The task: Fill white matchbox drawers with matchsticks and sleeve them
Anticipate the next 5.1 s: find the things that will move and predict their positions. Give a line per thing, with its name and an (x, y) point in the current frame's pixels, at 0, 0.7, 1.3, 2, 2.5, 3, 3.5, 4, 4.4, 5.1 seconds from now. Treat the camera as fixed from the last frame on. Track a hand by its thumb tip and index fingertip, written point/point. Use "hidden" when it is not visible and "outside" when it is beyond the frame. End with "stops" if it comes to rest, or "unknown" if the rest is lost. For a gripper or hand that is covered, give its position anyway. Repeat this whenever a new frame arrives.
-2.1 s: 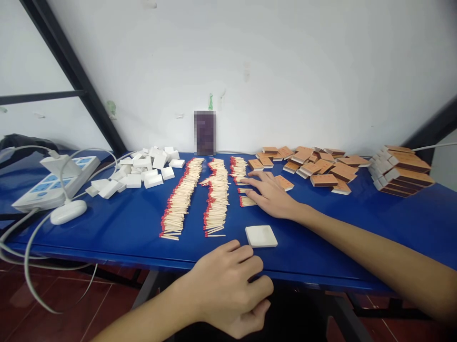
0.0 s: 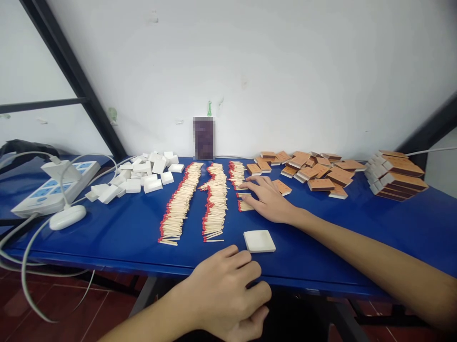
right hand: (243, 195)/(239, 190) (247, 183)/(243, 182) (240, 185)/(241, 188) (244, 186)/(243, 189) (243, 187)/(243, 190) (243, 188)/(244, 192) (246, 184)/(246, 188) (244, 192)/(237, 190) (245, 196)/(238, 194) (242, 215)/(236, 192)

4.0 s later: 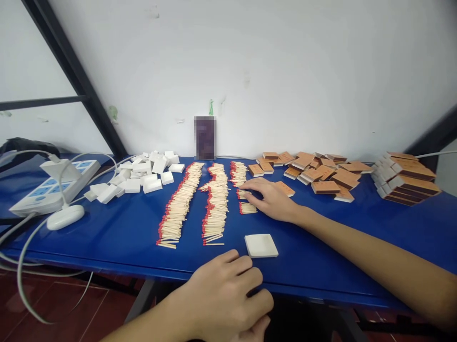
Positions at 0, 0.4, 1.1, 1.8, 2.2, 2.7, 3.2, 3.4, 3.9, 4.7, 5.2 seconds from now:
white matchbox drawer: (261, 245) (261, 245) (261, 245) (257, 238) (255, 236) (256, 233) (254, 227) stops
left hand: (265, 314)/(256, 305) (264, 314)/(255, 304) (266, 312)/(259, 303) (270, 310)/(274, 279) (267, 304)/(271, 276) (265, 300)/(268, 272) (266, 298)/(268, 262) stops
right hand: (245, 193)/(238, 191) (246, 198)/(239, 195) (243, 217)/(237, 193) (248, 213)/(239, 195) (246, 211)/(239, 196) (245, 208)/(240, 198) (245, 204)/(240, 200) (244, 204)/(240, 202) stops

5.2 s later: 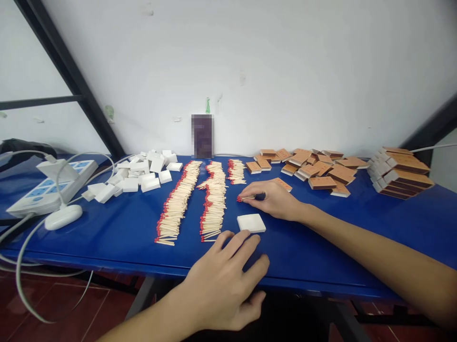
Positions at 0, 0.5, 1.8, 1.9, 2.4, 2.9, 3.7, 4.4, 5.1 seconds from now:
bundle of red-tipped matchsticks: (246, 198) (247, 196) (248, 222) stops
right hand: (244, 199)/(238, 202) (244, 198)/(239, 198) (250, 226)/(241, 225) (251, 223)/(248, 222) (252, 227)/(257, 231) (254, 221)/(259, 225) (250, 226)/(254, 225) (251, 227)/(249, 230) (257, 231)/(252, 221)

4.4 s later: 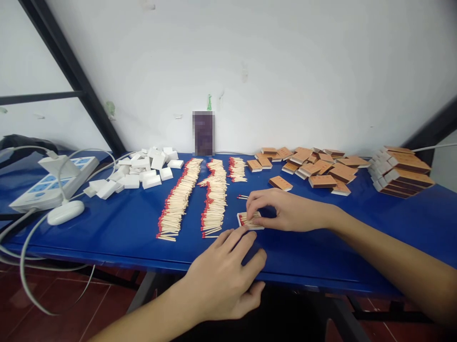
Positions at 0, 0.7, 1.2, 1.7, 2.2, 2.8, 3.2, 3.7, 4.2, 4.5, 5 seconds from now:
white matchbox drawer: (251, 220) (250, 218) (251, 216) (254, 221) (254, 221) (254, 221) (254, 220) (254, 220) (253, 214) (257, 218) (256, 202)
bundle of red-tipped matchsticks: (251, 220) (250, 218) (251, 216) (254, 220) (254, 220) (254, 220) (254, 220) (254, 220) (253, 214) (257, 218) (256, 202)
pair of red-tipped matchsticks: (243, 197) (243, 197) (243, 197) (243, 197) (244, 197) (251, 201) (252, 215) hidden hidden hidden hidden
right hand: (252, 224)/(249, 227) (257, 228)/(252, 218) (255, 226)/(253, 219) (253, 214)/(251, 206) (245, 199)/(248, 201) (254, 201)/(258, 204) (255, 214)/(263, 219) (255, 216)/(261, 217) (257, 229)/(248, 213) (257, 223)/(252, 213) (258, 209)/(252, 200)

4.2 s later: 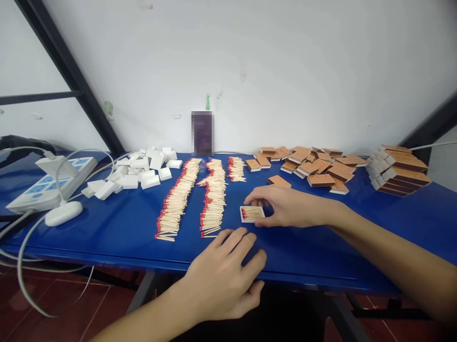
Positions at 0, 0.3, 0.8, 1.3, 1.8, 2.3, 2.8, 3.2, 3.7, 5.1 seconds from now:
white matchbox drawer: (252, 214) (255, 218) (255, 202) (253, 198) (248, 213) (249, 214) stops
bundle of red-tipped matchsticks: (252, 214) (255, 218) (255, 202) (253, 198) (249, 213) stops
left hand: (260, 281)/(264, 255) (260, 281)/(263, 255) (261, 282)/(263, 255) (261, 282)/(263, 255) (264, 283)/(262, 247) stops
right hand: (256, 229)/(247, 213) (256, 223)/(251, 213) (257, 209)/(251, 200) (254, 207)/(251, 196) (252, 223)/(251, 210) (261, 223)/(257, 219) (261, 224)/(255, 216) (246, 186)/(243, 179) (239, 181)/(239, 183) (242, 187)/(238, 189)

